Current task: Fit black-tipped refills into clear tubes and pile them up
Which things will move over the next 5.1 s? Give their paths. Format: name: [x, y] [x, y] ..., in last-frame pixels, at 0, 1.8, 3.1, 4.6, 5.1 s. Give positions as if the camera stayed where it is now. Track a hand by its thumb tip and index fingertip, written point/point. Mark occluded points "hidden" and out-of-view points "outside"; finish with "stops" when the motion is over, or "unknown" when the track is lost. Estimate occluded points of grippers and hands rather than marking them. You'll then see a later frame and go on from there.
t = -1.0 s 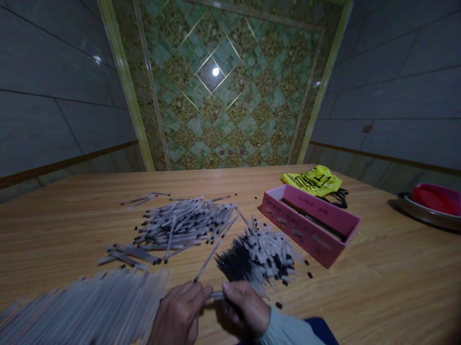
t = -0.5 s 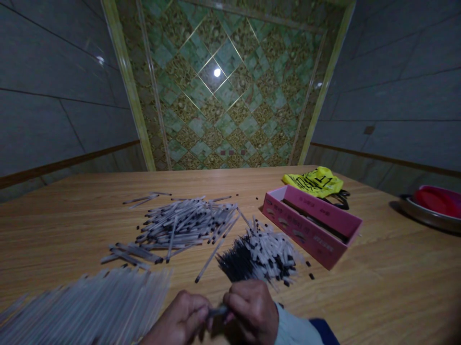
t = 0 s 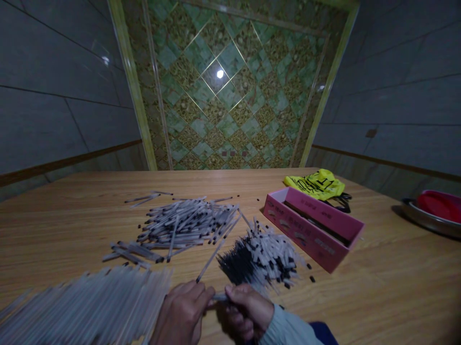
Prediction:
clear pen tube: [218, 298] [182, 280] [195, 283] [196, 285] [189, 280]
left hand: [203, 302]/[214, 303] [178, 274]/[178, 263] [196, 284]/[193, 271] [197, 283]/[193, 272] [191, 280]/[186, 269]
right hand: [227, 282]/[230, 312] [220, 297]/[225, 295] [212, 305]/[215, 315] [215, 301]/[215, 317] [213, 308]/[216, 314]

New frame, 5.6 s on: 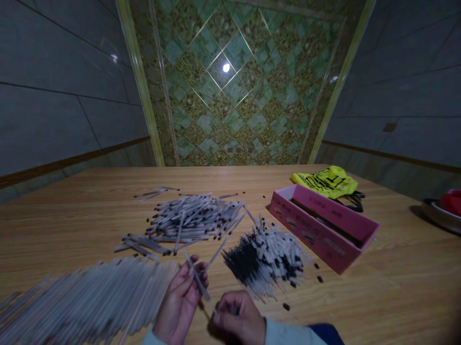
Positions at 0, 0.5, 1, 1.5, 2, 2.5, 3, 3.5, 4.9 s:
clear pen tube: [196, 275] [149, 269] [158, 265] [129, 258] [141, 267] hidden hidden hidden hidden
black-tipped pen refill: [205, 310] [152, 322] [168, 312] [183, 302] [258, 247] hidden hidden hidden hidden
clear pen tube: [218, 251] [218, 251] [218, 251] [218, 251] [218, 251] [218, 251] [209, 264] [200, 266] [195, 300]
left hand: [198, 273]/[195, 257] [157, 262]/[156, 249] [166, 263]/[165, 248] [139, 259]/[139, 248] [142, 274]/[147, 264] [211, 285]/[219, 268] [201, 279]/[210, 278] [185, 278]/[199, 263] [226, 300]/[217, 298]
right hand: [210, 320]/[220, 325] [205, 336]/[205, 339] unknown

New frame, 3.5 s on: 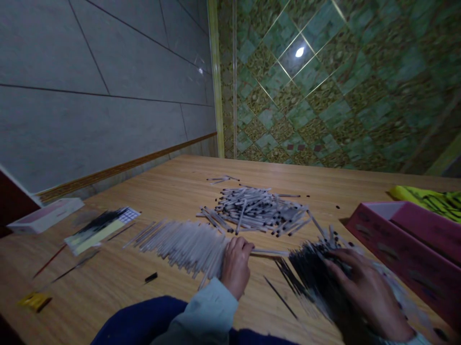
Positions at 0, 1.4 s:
clear pen tube: [265, 252] [266, 278]
left hand: [243, 257]/[257, 250] [285, 297]/[275, 290]
right hand: [328, 261]/[327, 255] [294, 300]/[304, 323]

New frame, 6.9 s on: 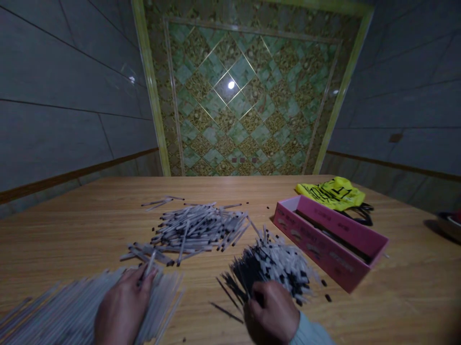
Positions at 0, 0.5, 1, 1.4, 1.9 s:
left hand: [153, 270]/[151, 267] [154, 280]/[156, 270] [199, 294]/[194, 307] [181, 285]/[182, 283] [186, 285]/[192, 283]
right hand: [255, 300]/[256, 307] [264, 272]/[263, 270] [279, 257]/[276, 252] [249, 263]/[244, 256] [209, 265]/[208, 258]

